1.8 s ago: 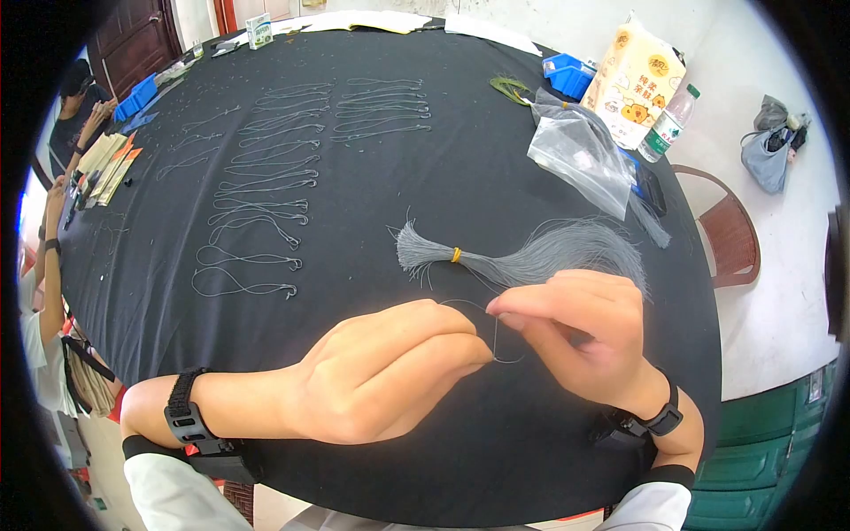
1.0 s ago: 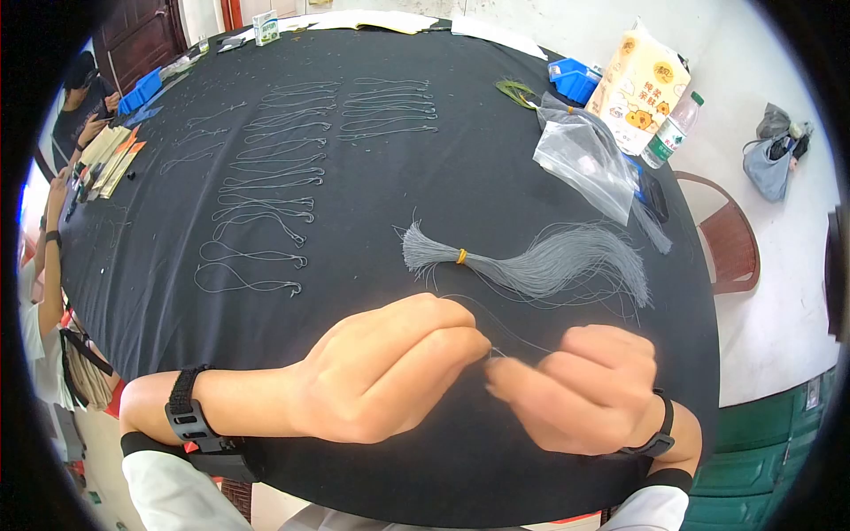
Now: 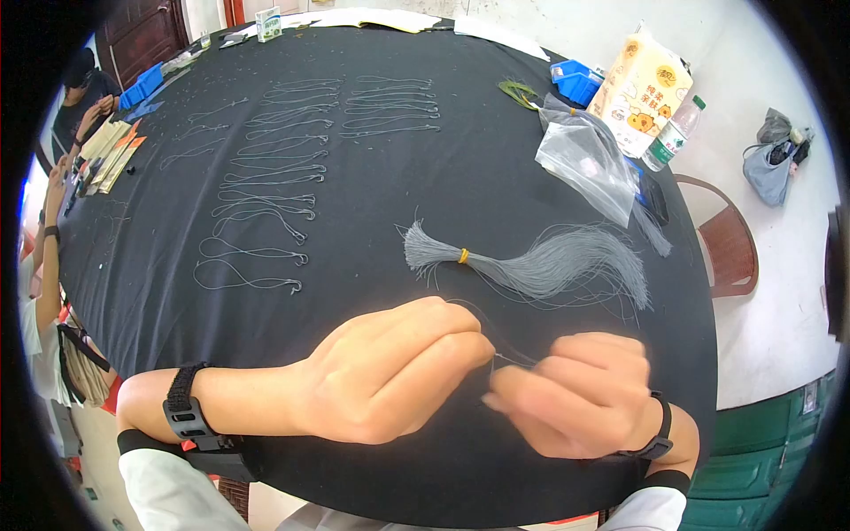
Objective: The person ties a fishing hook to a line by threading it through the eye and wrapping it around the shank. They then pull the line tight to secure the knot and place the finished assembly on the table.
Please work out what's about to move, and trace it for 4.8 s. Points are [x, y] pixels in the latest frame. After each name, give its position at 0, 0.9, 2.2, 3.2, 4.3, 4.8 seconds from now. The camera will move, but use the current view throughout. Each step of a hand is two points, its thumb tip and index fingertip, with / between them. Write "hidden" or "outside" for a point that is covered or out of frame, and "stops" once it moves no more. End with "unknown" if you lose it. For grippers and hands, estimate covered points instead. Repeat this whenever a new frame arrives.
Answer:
gray fishing line strand: [507, 348] [504, 335] [491, 307] [478, 307] [503, 295] [532, 273]
left hand: [463, 349]/[480, 343] [464, 356]/[477, 348] [461, 329]/[465, 321] [455, 327]/[483, 303] [463, 317]/[463, 319] [467, 319]/[464, 320]
right hand: [502, 387]/[503, 372] [515, 385]/[510, 363] [525, 323]/[523, 305] [510, 336]/[500, 329] [554, 284]/[547, 276] [647, 185]/[644, 180]

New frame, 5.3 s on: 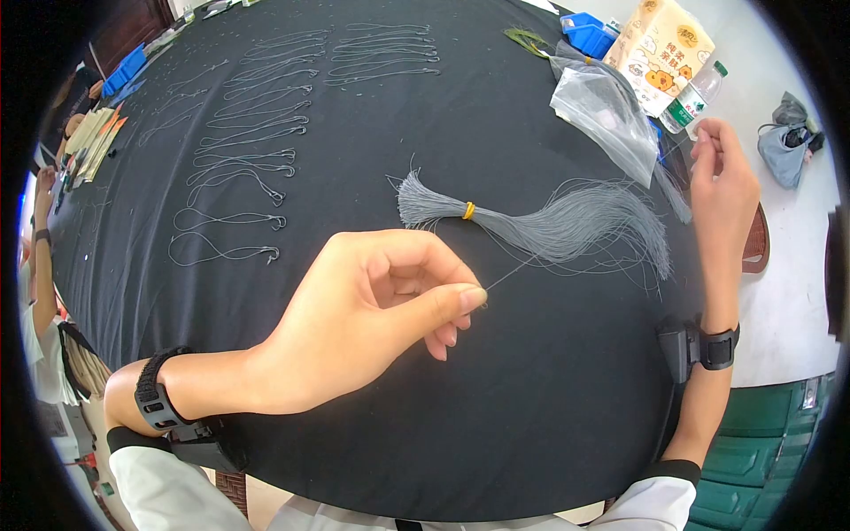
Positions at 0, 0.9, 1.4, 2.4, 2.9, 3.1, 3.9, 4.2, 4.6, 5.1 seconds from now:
gray fishing line strand: [558, 239] [502, 262] [478, 236] [493, 258] [529, 269] [535, 266] [543, 266] stops
small metal fishing hook: hidden [476, 304] [451, 260] [463, 281] [486, 310] [493, 324] [495, 331] [495, 335] [498, 347] [497, 359]
left hand: [474, 296]/[472, 299] [470, 294]/[474, 292] [442, 242]/[446, 251] [450, 271]/[453, 278] [471, 301]/[469, 308] [478, 313]/[476, 319] [482, 317]/[485, 327] [480, 320]/[480, 331] [483, 330]/[485, 343] [485, 342]/[487, 354]
right hand: [705, 134]/[704, 131] [499, 312]/[496, 304] [477, 297]/[480, 282] [513, 306]/[498, 296] [523, 313]/[511, 292] [520, 323]/[515, 303] [522, 323]/[524, 313] [515, 329]/[518, 320] [511, 332]/[515, 325] [512, 346]/[513, 338]

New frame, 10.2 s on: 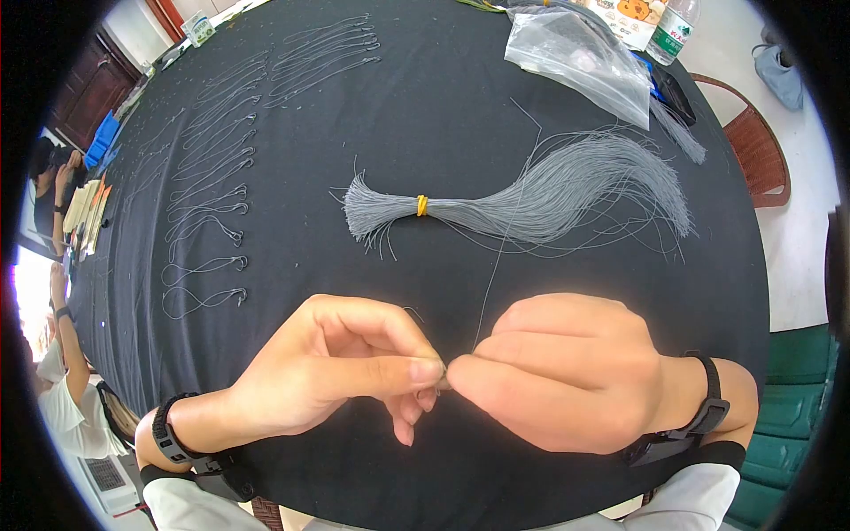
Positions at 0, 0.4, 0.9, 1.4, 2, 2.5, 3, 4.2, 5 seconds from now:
gray fishing line strand: [497, 265] [497, 266] [499, 266] [489, 268] [494, 271] [497, 271] [498, 268] [456, 266] [453, 268]
small metal fishing hook: [442, 384] [441, 384] [434, 366] [445, 378] [445, 377] [444, 378] [449, 371] [435, 350] [439, 354]
left hand: [426, 362]/[437, 378] [428, 362]/[435, 376] [420, 343]/[429, 354] [420, 358]/[432, 376] [417, 359]/[434, 378] [413, 357]/[430, 376] [413, 344]/[432, 360] [413, 346]/[427, 337] [411, 341]/[414, 356]
right hand: [484, 381]/[471, 376] [482, 391]/[471, 374] [473, 385]/[455, 381] [484, 357]/[467, 363] [483, 363]/[468, 366] [485, 372]/[468, 371] [489, 366]/[478, 359] [460, 369]/[429, 355] [476, 347]/[465, 338]

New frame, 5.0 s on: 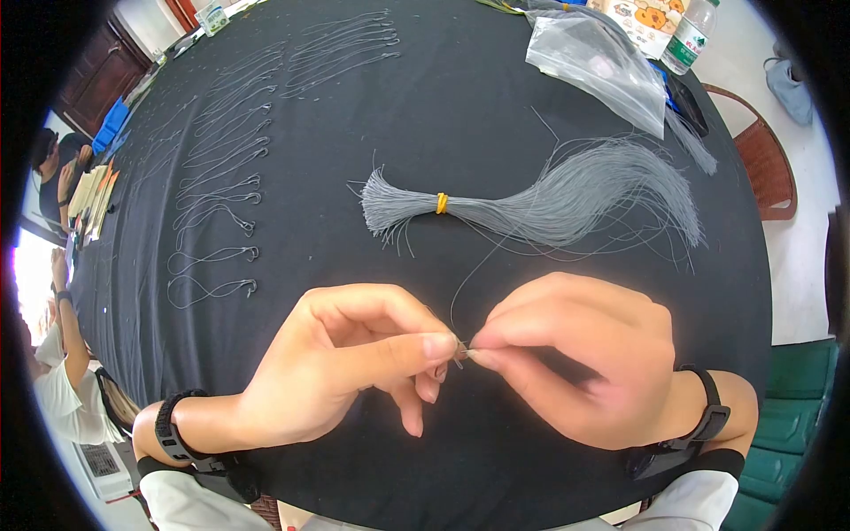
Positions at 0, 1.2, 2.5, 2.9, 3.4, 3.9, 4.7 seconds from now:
small metal fishing hook: [462, 352] [453, 379] [454, 375] [450, 369] [465, 364] [463, 365] [458, 378]
left hand: [435, 338]/[437, 353] [452, 356]/[464, 364] [454, 350]/[462, 366] [449, 342]/[450, 355] [446, 342]/[463, 363] [449, 346]/[460, 367] [457, 349]/[461, 372]
right hand: [498, 346]/[491, 337] [493, 368]/[489, 358] [505, 364]/[494, 356] [496, 406]/[476, 394] [505, 353]/[494, 353] [504, 369]/[494, 351] [497, 397]/[492, 372]

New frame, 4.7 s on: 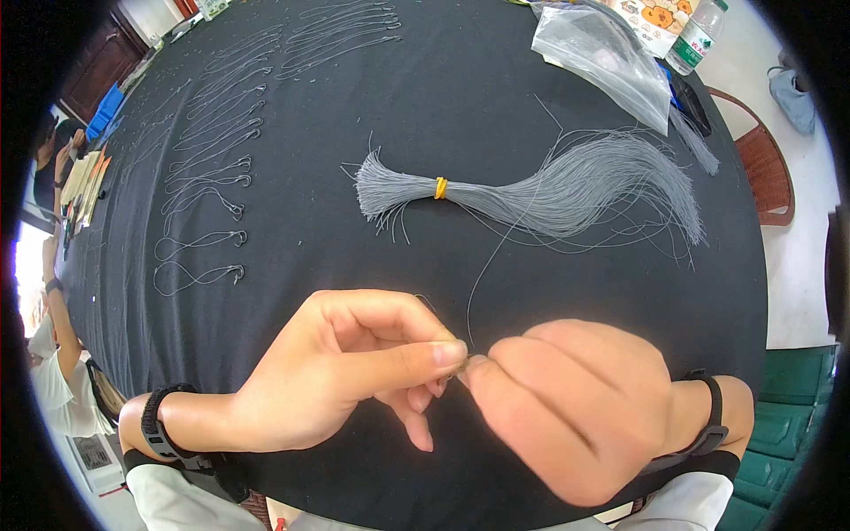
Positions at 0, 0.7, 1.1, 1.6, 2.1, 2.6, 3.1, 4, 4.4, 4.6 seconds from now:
gray fishing line strand: [487, 264] [485, 264] [485, 264] [484, 265] [485, 265] [484, 262] [484, 262] [476, 256] stops
small metal fishing hook: [454, 374] [465, 349] [460, 361] [453, 366] [450, 377] [448, 369] [450, 367] [449, 381] stops
left hand: [454, 344]/[458, 368] [436, 324]/[436, 353] [438, 335]/[440, 360] [438, 340]/[440, 364] [441, 344]/[446, 359] [438, 340]/[444, 356] [437, 342]/[445, 354] [442, 340]/[457, 355] [443, 349]/[456, 358] [440, 339]/[456, 356]
right hand: [496, 396]/[491, 369] [513, 356]/[495, 341] [506, 363]/[499, 351] [500, 365]/[490, 358] [482, 377]/[492, 373] [492, 357]/[495, 355] [485, 362]/[482, 354] [492, 397]/[470, 391] [502, 383]/[487, 382] [497, 390]/[482, 391]

